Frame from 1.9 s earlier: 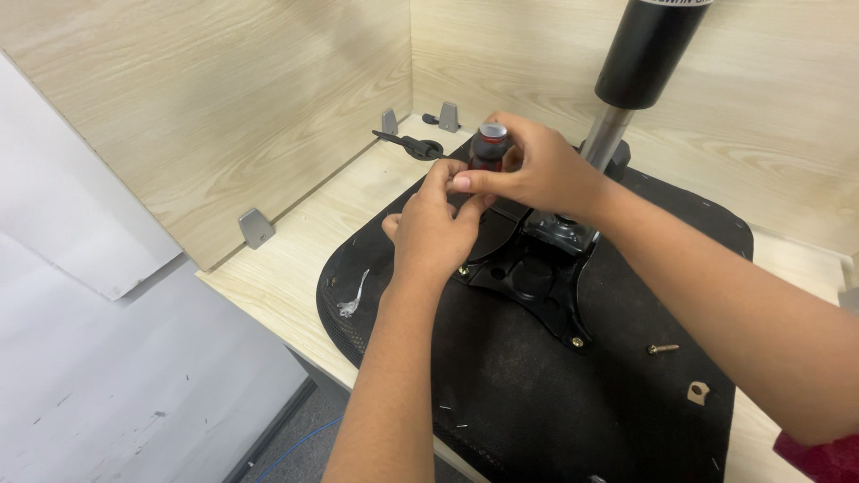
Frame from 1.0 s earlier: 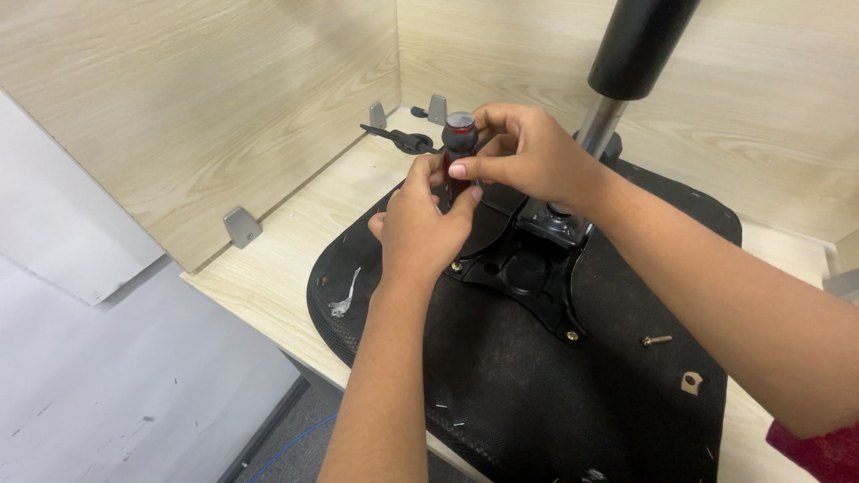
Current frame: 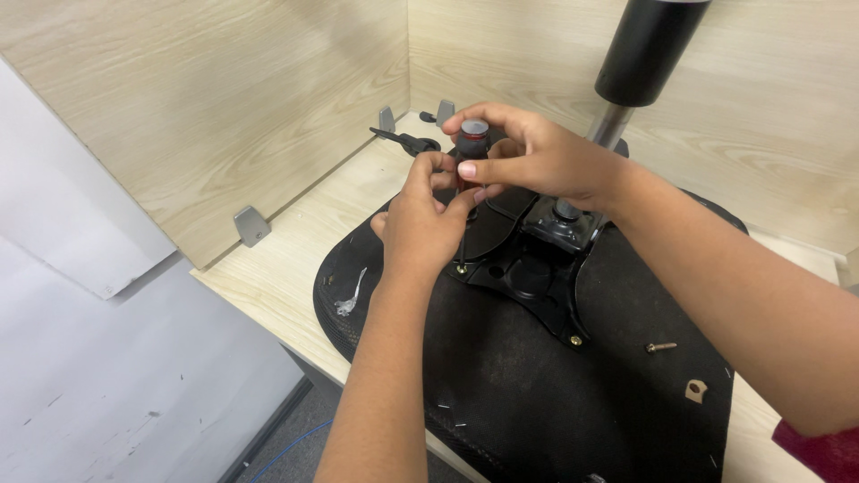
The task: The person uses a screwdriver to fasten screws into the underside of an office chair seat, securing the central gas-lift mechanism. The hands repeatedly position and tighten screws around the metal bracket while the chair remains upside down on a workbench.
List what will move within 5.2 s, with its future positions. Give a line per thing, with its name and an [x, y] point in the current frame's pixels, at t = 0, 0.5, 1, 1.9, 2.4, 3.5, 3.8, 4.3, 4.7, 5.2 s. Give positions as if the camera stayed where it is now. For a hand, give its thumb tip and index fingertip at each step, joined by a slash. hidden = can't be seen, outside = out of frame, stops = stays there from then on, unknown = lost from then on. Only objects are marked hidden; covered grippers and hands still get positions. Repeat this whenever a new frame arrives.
right hand: [465, 170]/[451, 134] [453, 173]/[475, 146] [458, 188]/[471, 162] [458, 183]/[460, 142] [451, 181]/[478, 159] [456, 192]/[463, 162] [462, 188]/[443, 142] [453, 187]/[477, 159] [465, 182]/[451, 153] [456, 193]/[478, 159]

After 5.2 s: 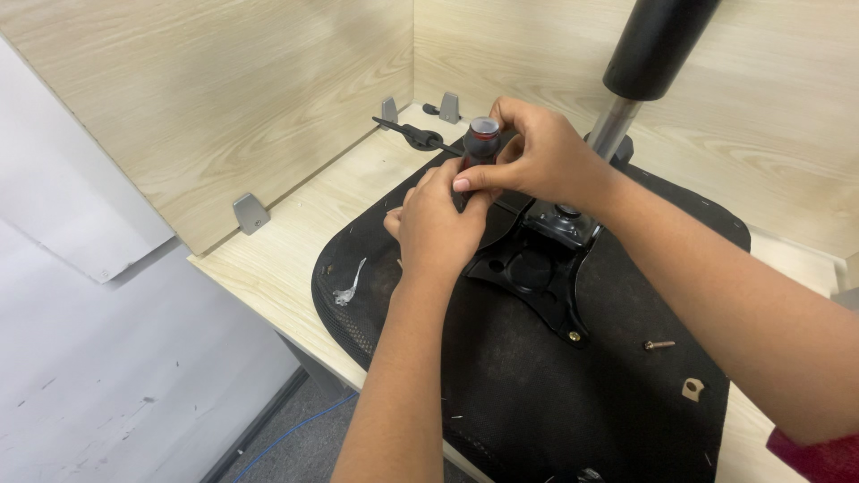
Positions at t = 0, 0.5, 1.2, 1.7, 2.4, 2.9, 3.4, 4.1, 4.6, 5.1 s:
red and black screwdriver: [474, 180] [473, 178] [477, 177] [472, 177] [476, 174] [473, 177] [478, 179] [518, 154] [534, 164] [559, 205]
brass screw: hidden hidden hidden hidden hidden hidden hidden [430, 247] [430, 247] [466, 235]
left hand: [498, 184]/[471, 163] [502, 191]/[468, 176] [489, 189]/[465, 171] [494, 191]/[460, 166] [490, 189]/[465, 162] [485, 194]/[467, 176] [498, 194]/[474, 178] [421, 261]/[413, 242] [424, 253]/[421, 247] [469, 239]/[450, 221]
right hand: [462, 184]/[485, 150] [468, 181]/[479, 156] [471, 170]/[463, 148] [466, 171]/[454, 134] [467, 171]/[493, 152] [467, 168]/[454, 144] [460, 175]/[478, 157] [541, 88]/[537, 111] [545, 93]/[542, 122] [503, 211]/[508, 194]

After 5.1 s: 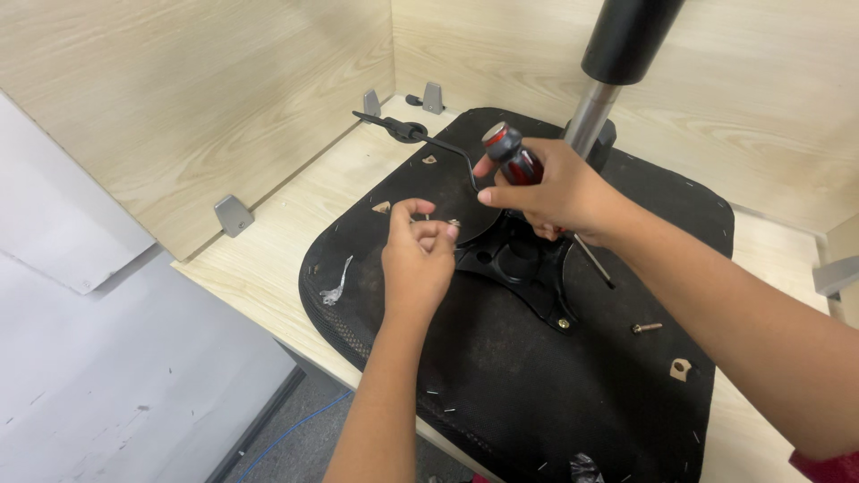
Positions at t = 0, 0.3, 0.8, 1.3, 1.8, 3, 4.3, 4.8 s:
red and black screwdriver: [537, 190] [558, 216] [635, 197] [685, 203] [684, 219] [670, 214] [682, 192] [688, 113]
brass screw: [447, 225] [496, 223] [582, 202] [631, 192] [636, 198] [623, 193] stops
left hand: [450, 229]/[430, 212] [504, 220]/[483, 205] [520, 233]/[508, 217] [536, 250]/[530, 233] [529, 257]/[526, 242] [528, 255]/[525, 246] [533, 251]/[530, 251] [550, 243]/[549, 247]
right hand: [480, 199]/[485, 182] [502, 228]/[507, 221] [587, 202]/[589, 195] [642, 185]/[636, 190] [645, 193]/[640, 198] [622, 190]/[623, 195] [670, 145]/[657, 160] [704, 80]/[727, 58]

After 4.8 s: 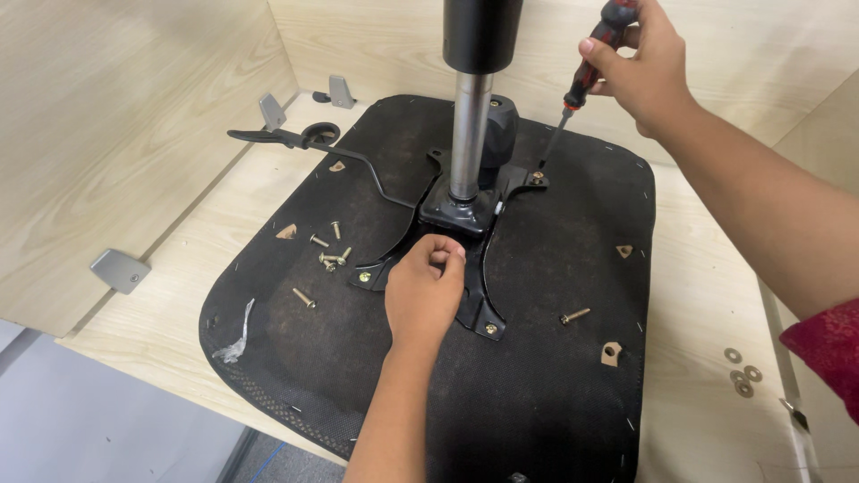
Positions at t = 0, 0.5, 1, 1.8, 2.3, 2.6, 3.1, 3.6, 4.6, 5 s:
red and black screwdriver: [581, 83] [582, 85] [586, 83] [577, 90] [559, 92] [550, 96] [538, 101] [543, 100] [572, 94] [573, 96]
left hand: [457, 253]/[458, 255] [457, 258]/[459, 259] [455, 259]/[456, 259] [455, 259]/[457, 258] [456, 257]/[457, 259] [455, 258]/[457, 259] [458, 259]/[460, 258] [495, 226]/[494, 243] [527, 256]/[522, 240] [500, 256]/[508, 243]
right hand: [589, 47]/[609, 18] [587, 48]/[611, 20] [593, 46]/[614, 18] [579, 57]/[601, 36] [568, 58]/[562, 12] [544, 76]/[561, 26] [521, 89]/[543, 29] [525, 92]/[541, 48] [557, 64]/[586, 27] [583, 62]/[591, 28]

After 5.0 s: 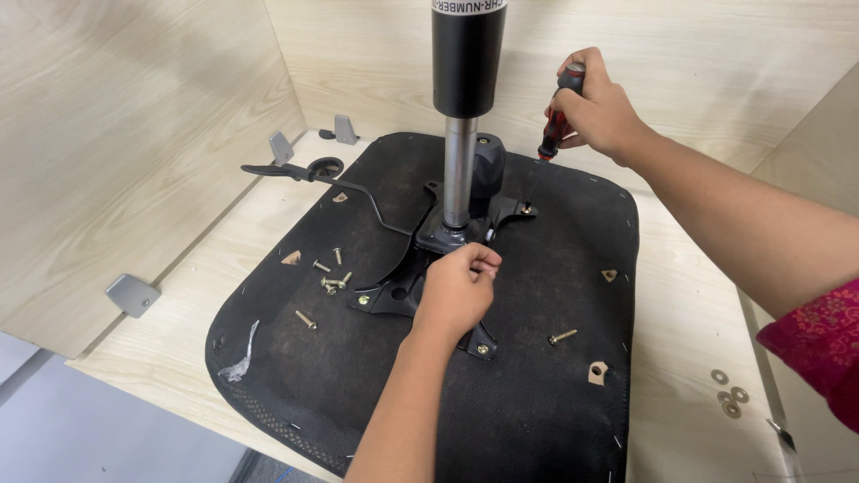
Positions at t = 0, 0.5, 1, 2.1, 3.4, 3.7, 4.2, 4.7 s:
red and black screwdriver: [554, 131] [539, 135] [540, 133] [533, 134] [531, 137] [548, 134] [536, 135] [531, 135]
left hand: [490, 275]/[497, 263] [446, 287]/[447, 274] [445, 290]/[446, 276] stops
right hand: [562, 103]/[567, 74] [529, 113]/[549, 73] [528, 110]/[542, 66] [516, 119]/[541, 65] [511, 141]/[543, 74] [538, 126]/[563, 64] [533, 129]/[540, 90] [516, 139]/[543, 91]

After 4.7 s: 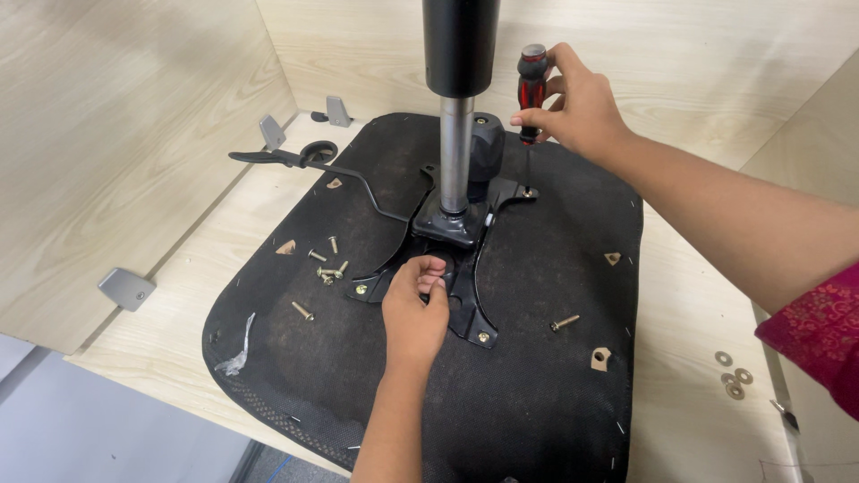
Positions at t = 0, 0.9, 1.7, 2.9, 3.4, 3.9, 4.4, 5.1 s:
red and black screwdriver: [530, 114] [540, 115] [540, 117] [544, 125] [623, 119] [583, 189] [504, 239] [493, 224]
black chair seat with gas-lift mechanism: [442, 271] [442, 271] [442, 271] [442, 271] [442, 271] [442, 271] [459, 244] [499, 244]
left hand: [438, 282]/[441, 267] [438, 284]/[442, 267] [437, 284]/[441, 269] [416, 250]/[415, 231] [392, 301]/[393, 284] [393, 319]/[376, 287] [401, 296]/[393, 259] [363, 256]/[346, 231]
right hand: [514, 120]/[543, 67] [540, 114]/[531, 90] [519, 135]/[541, 96] [508, 139]/[552, 130] [643, 68]/[632, 101] [550, 164]/[573, 187] [488, 259]/[499, 259] [467, 230]/[478, 226]

